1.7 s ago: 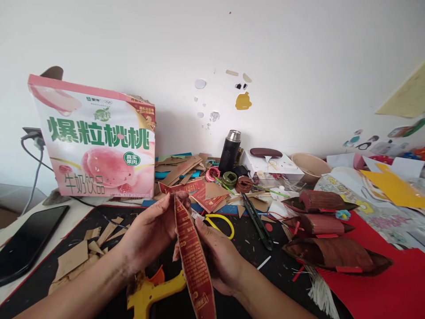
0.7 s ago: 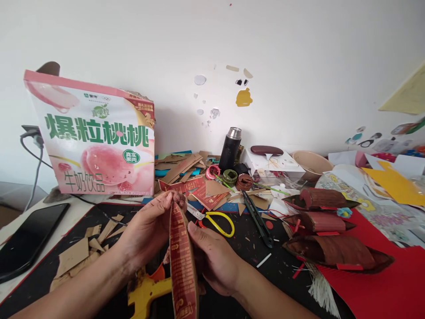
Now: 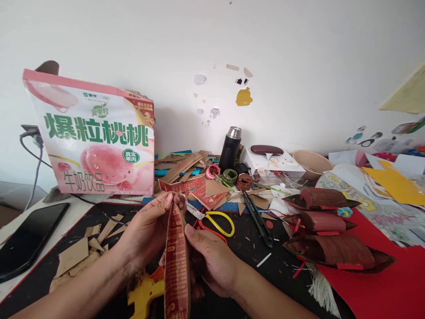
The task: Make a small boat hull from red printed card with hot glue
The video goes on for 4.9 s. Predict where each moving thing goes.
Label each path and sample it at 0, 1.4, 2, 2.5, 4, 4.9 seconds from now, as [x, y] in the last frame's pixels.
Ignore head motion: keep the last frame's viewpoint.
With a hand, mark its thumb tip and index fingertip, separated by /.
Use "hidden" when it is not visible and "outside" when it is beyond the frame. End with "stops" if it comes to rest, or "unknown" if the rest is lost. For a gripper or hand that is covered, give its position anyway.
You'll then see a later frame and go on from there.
red printed card boat hull: [177, 259] [178, 259] [177, 263] [184, 258] [187, 233] [188, 211]
left hand: [178, 197]/[176, 199] [178, 194]/[177, 197] [177, 187]/[167, 200] [172, 190]/[176, 193] [185, 194]/[181, 207] [188, 197]/[186, 202]
right hand: [186, 223]/[158, 260] [187, 220]/[160, 259] [181, 227]/[161, 264] [190, 217]/[166, 249] [197, 208]/[187, 236] [191, 212]/[191, 233]

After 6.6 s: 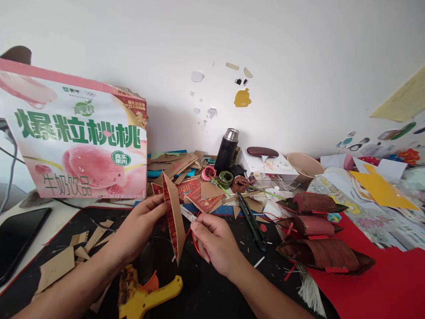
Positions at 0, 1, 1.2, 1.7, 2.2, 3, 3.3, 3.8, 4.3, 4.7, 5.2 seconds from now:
red printed card boat hull: [173, 217] [179, 220] [181, 221] [185, 220] [185, 220] [184, 218] [185, 218] [184, 218] [178, 205] [178, 203] [181, 200]
left hand: [180, 207]/[179, 202] [189, 211]/[185, 212] [189, 211]/[186, 213] [192, 213]/[189, 216] [190, 215]/[190, 216] [193, 214]/[187, 216] [191, 213]/[187, 214] [190, 211]/[184, 215] [184, 201]/[180, 205] [183, 204]/[178, 206] [180, 201]/[184, 198]
right hand: [190, 220]/[198, 236] [188, 222]/[184, 224] [186, 223]/[184, 231] [191, 218]/[190, 233] [190, 217]/[190, 234] [190, 218]/[187, 235] [189, 219]/[188, 237] [187, 221]/[186, 238] [185, 223]/[182, 243] [185, 229]/[183, 247] [187, 219]/[184, 241]

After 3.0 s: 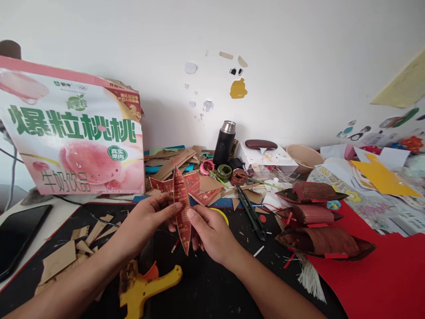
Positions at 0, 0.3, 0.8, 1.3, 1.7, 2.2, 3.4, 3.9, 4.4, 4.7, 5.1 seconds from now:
red printed card boat hull: [181, 209] [181, 209] [181, 209] [174, 196] [174, 194] [178, 191] [181, 200] stops
left hand: [189, 203]/[184, 207] [187, 203]/[184, 206] [186, 202]/[182, 206] [179, 192]/[176, 196] [179, 194]/[175, 197] [176, 191]/[180, 189] [186, 211]/[187, 203] [187, 211]/[188, 204] [184, 211]/[187, 202] [184, 216]/[192, 200] [184, 208]/[191, 197]
right hand: [187, 209]/[185, 225] [185, 210]/[186, 228] [184, 211]/[184, 228] [181, 213]/[180, 233] [181, 218]/[181, 237] [184, 209]/[182, 231] [173, 227]/[177, 249] [172, 227]/[174, 250] [175, 221]/[175, 241] [175, 221]/[178, 240] [176, 217]/[181, 237]

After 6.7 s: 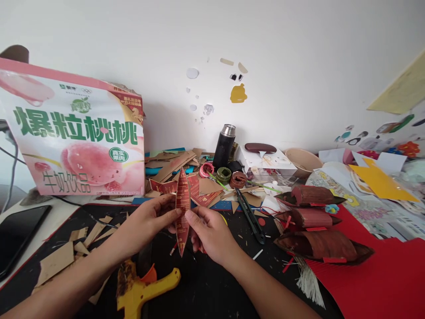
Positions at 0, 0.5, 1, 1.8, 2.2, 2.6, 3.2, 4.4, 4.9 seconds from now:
red printed card boat hull: [183, 212] [185, 213] [185, 214] [182, 223] [185, 223] [186, 224] [186, 228] [161, 218] [158, 228]
left hand: [189, 208]/[188, 206] [193, 217]/[191, 215] [193, 216]/[194, 213] [187, 213]/[191, 202] [191, 215]/[194, 202] [191, 215]/[192, 205] [193, 221]/[198, 213] [160, 207]/[161, 211] [154, 193]/[158, 193]
right hand: [184, 210]/[185, 223] [181, 212]/[188, 226] [183, 212]/[186, 225] [184, 212]/[185, 220] [191, 204]/[188, 216] [195, 201]/[192, 217] [193, 203]/[190, 218] [191, 204]/[190, 219] [186, 209]/[188, 223]

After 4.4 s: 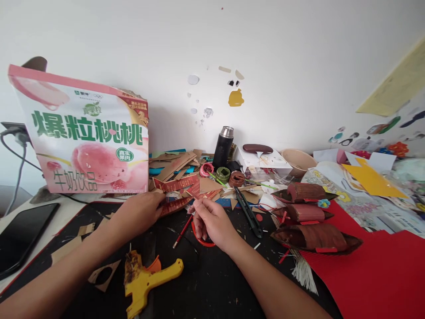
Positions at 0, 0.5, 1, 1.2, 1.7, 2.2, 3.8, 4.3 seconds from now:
red printed card boat hull: [166, 210] [160, 216] stops
card strip with red printed front and brown back: [176, 184] [176, 185] [176, 188] [176, 188] [172, 176] [186, 174] [198, 193] [194, 205]
left hand: [163, 204]/[164, 208] [158, 190]/[161, 190] unknown
right hand: [193, 199]/[191, 213] [188, 203]/[190, 217] [184, 211]/[186, 223] [184, 212]/[185, 224] [181, 217]/[185, 228] [190, 200]/[191, 210] [207, 188]/[205, 205] [200, 193]/[207, 209]

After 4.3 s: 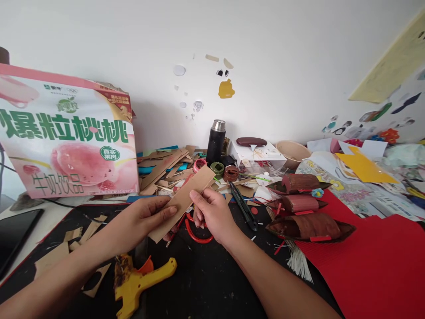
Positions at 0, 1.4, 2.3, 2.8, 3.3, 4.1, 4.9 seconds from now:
card strip with red printed front and brown back: [183, 202] hidden [161, 183] [156, 166] [163, 172] [161, 170] [169, 180]
right hand: [190, 190]/[198, 206] [199, 185]/[197, 205] [159, 244]/[165, 242] [157, 247]/[170, 245] [155, 249]/[168, 248] [157, 255]/[169, 252] [157, 258]/[169, 253]

